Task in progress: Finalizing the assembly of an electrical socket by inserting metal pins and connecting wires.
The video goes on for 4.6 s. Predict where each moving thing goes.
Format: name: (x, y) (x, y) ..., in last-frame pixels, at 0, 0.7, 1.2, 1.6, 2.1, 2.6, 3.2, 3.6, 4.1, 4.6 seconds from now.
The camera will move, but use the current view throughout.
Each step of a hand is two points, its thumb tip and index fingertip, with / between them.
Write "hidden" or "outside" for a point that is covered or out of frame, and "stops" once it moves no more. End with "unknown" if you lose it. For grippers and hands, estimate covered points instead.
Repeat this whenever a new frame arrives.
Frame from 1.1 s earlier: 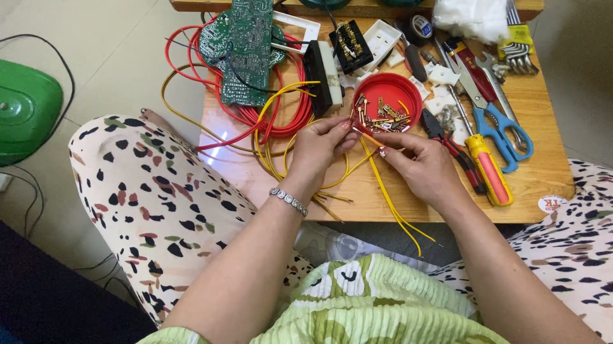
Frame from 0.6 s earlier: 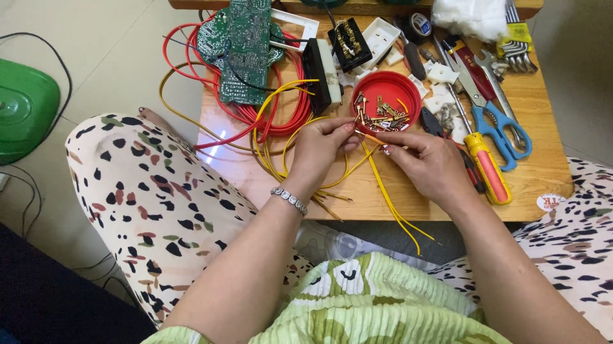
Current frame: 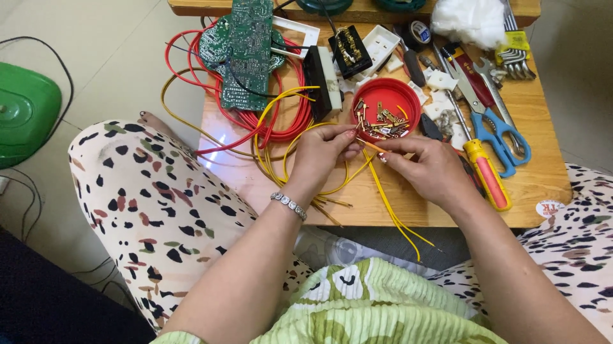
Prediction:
right hand: (388, 161)/(380, 147) (383, 166)/(384, 156) stops

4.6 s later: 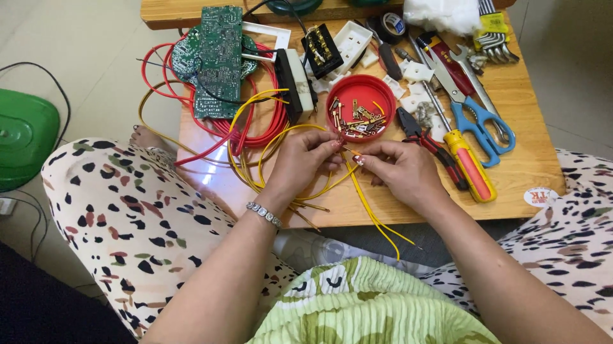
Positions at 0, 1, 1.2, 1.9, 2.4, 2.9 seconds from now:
left hand: (335, 143)/(336, 137) (337, 146)/(340, 140) (338, 147)/(340, 141) (339, 147)/(341, 142) (341, 149)/(343, 143) (340, 147)/(346, 147)
right hand: (363, 164)/(361, 158) (366, 160)/(359, 161) (367, 162)/(360, 164) (368, 162)/(362, 162) (367, 158)/(365, 173) (365, 157)/(360, 163)

